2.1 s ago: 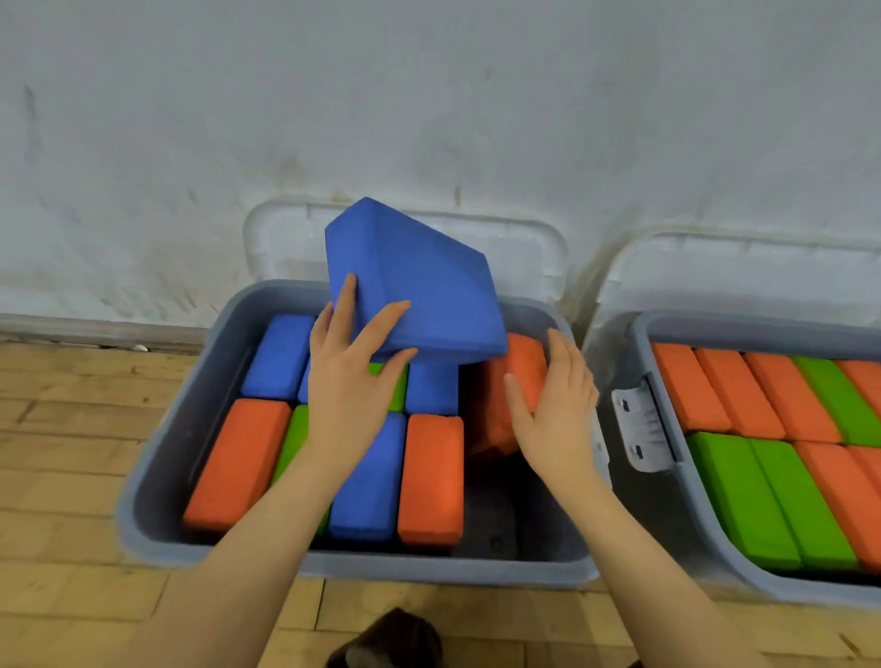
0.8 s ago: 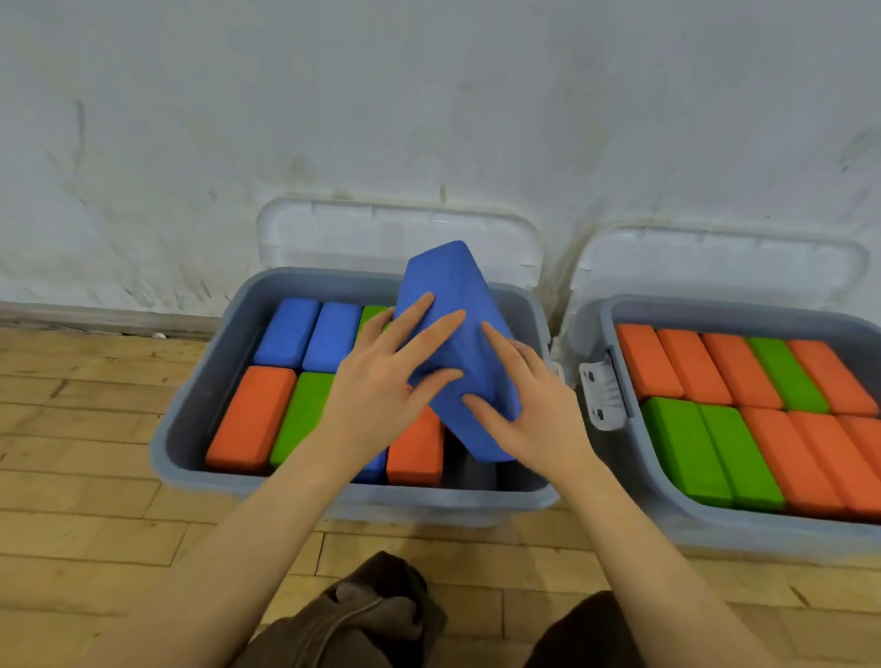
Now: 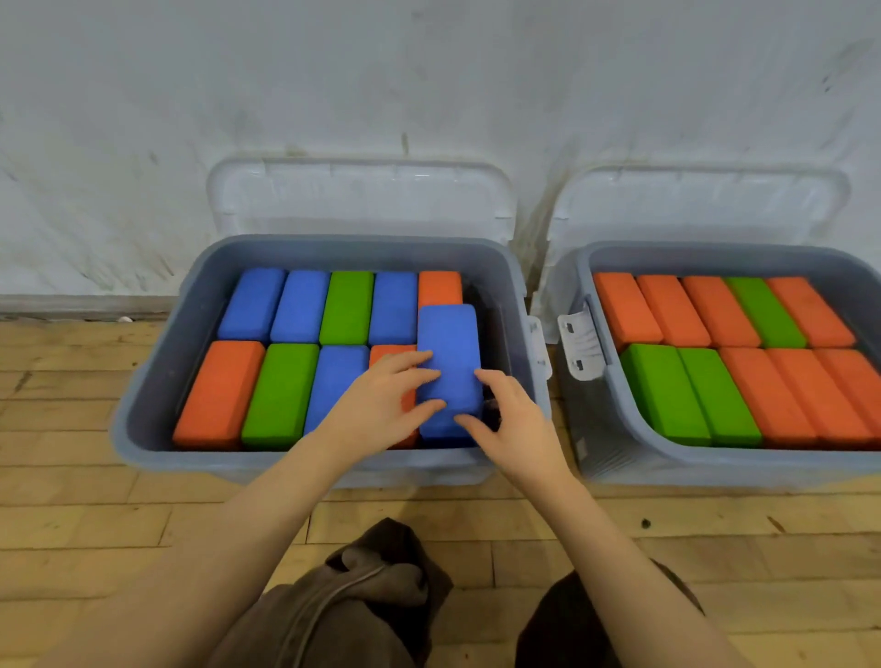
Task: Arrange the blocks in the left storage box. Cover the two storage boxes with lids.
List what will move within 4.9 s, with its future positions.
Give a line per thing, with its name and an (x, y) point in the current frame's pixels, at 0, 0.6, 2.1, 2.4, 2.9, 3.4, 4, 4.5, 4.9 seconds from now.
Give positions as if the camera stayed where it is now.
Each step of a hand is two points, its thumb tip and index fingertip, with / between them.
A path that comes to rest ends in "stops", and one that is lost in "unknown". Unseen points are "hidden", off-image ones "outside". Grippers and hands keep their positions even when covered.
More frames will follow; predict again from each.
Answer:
blue foam block: (449, 369) (454, 399) (469, 410) (469, 410) (469, 410) (469, 410) (469, 410) (469, 410) hidden
white plastic box lid: (362, 204) (362, 204) (362, 204) (362, 204) (367, 205) (353, 163) (343, 176) (340, 285) (349, 330)
left hand: (444, 405)/(433, 378) (411, 336)/(402, 311) (348, 250)/(345, 227) (352, 174)/(343, 143) (351, 171)/(353, 166) (331, 101)/(330, 102) (311, 131)/(309, 120) (326, 352)/(327, 317) (337, 437)/(335, 407)
right hand: (457, 412)/(474, 365) (433, 309)/(446, 296) (398, 255)/(404, 226) (395, 185)/(409, 144) (390, 184)/(408, 174) (392, 111)/(395, 106) (399, 134)/(406, 127) (387, 346)/(403, 320) (389, 442)/(396, 405)

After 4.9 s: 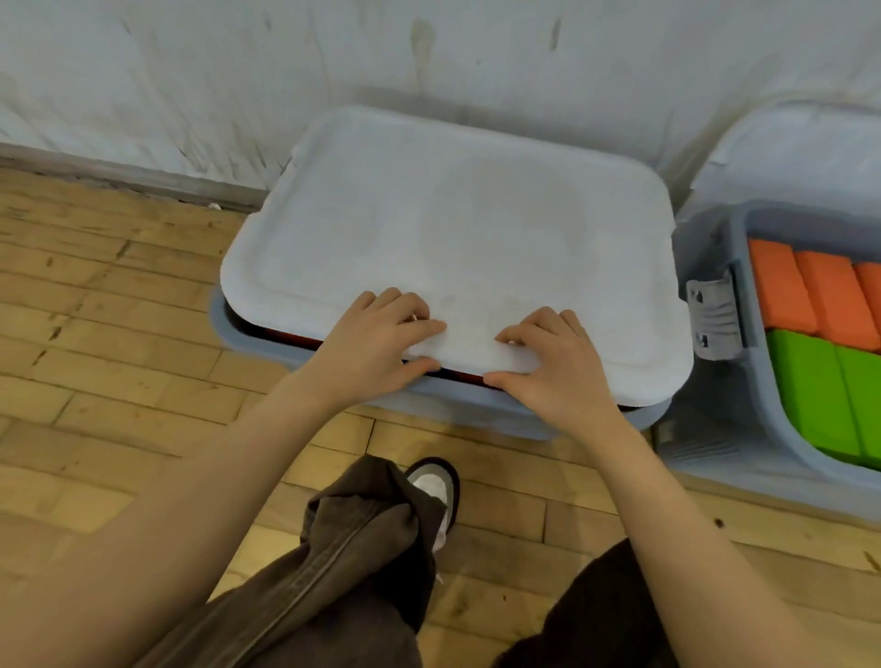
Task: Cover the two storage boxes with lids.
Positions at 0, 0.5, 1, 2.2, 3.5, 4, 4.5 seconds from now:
white plastic box lid: (461, 248) (455, 255) (409, 266) (398, 274) (431, 261) stops
left hand: (436, 361)/(434, 329) (465, 361)/(452, 340) (612, 307)/(611, 260) (609, 317)/(603, 272) (269, 218)/(245, 193) (277, 219)/(255, 183) (261, 209)/(268, 186)
right hand: (484, 378)/(498, 341) (495, 364)/(498, 345) (657, 314)/(678, 282) (644, 304)/(674, 273) (305, 207)/(316, 183) (306, 205)/(314, 183) (323, 208)/(321, 191)

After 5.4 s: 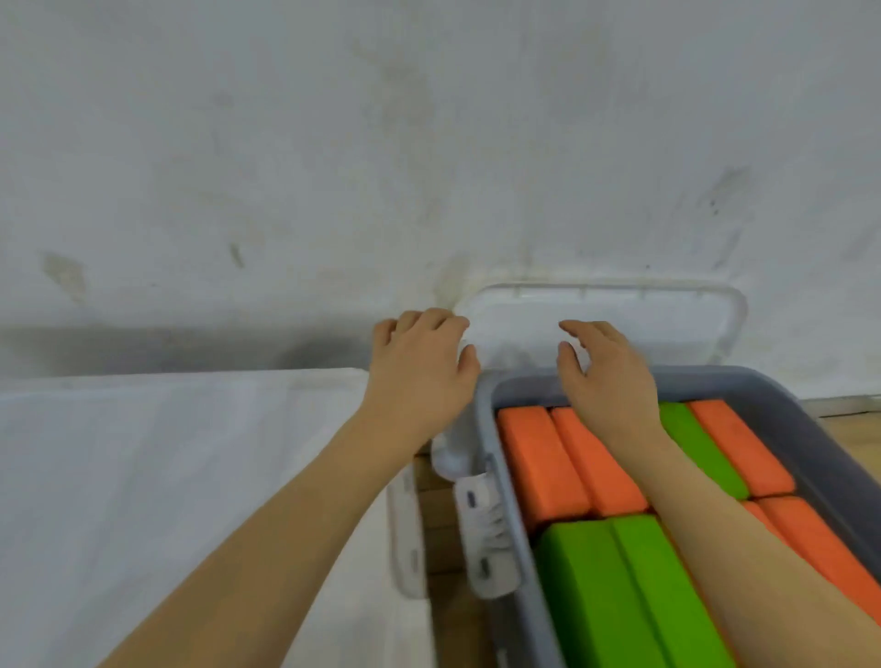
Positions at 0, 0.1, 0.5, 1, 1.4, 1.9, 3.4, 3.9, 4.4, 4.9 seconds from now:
white plastic box lid: (599, 328) (599, 328) (599, 328) (622, 342) (710, 319) (734, 419) (701, 526) (721, 529) (730, 537) (730, 537)
left hand: (473, 337)/(465, 314) (532, 323)/(523, 291) (594, 315)/(571, 277) (605, 307)/(587, 306) (728, 252)/(703, 245) (750, 461)/(720, 422) (694, 659)/(652, 607) (523, 545)/(474, 486) (524, 550)/(456, 495) (541, 548)/(480, 497)
right hand: (565, 342)/(563, 319) (607, 328)/(609, 294) (630, 314)/(631, 278) (658, 310)/(644, 308) (796, 266)/(786, 254) (851, 465)/(819, 426) outside/(725, 608) (574, 558)/(541, 495) (574, 556)/(544, 494) (580, 545)/(560, 489)

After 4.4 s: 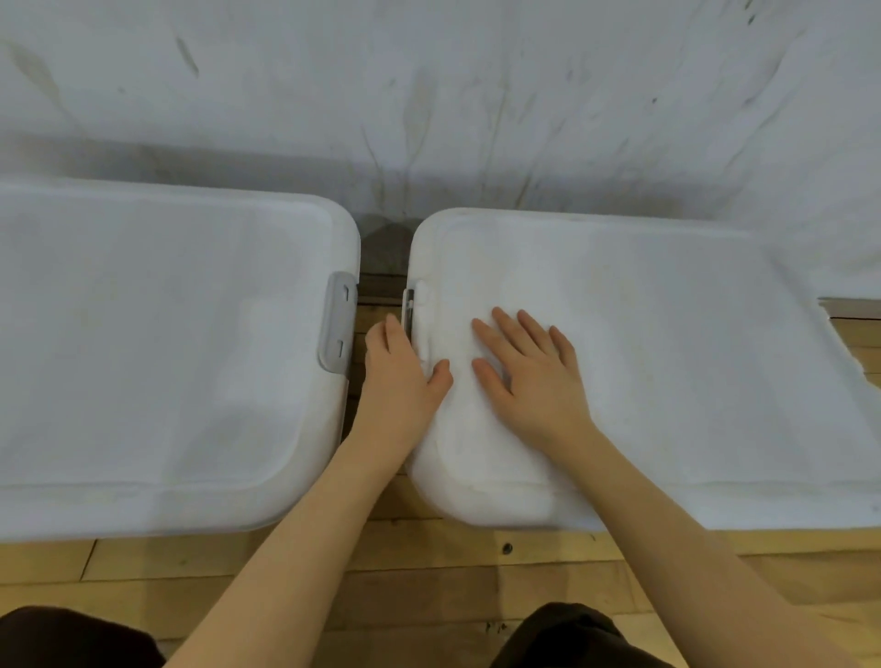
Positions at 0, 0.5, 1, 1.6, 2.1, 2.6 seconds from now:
left hand: (445, 355)/(394, 308) (461, 355)/(416, 312) (460, 352)/(434, 316) (831, 345)/(809, 307) (841, 362)/(805, 321) (834, 370)/(809, 323)
right hand: (483, 360)/(477, 317) (497, 358)/(493, 315) (511, 353)/(503, 317) (873, 353)/outside (851, 351)/(842, 330) (843, 360)/(852, 335)

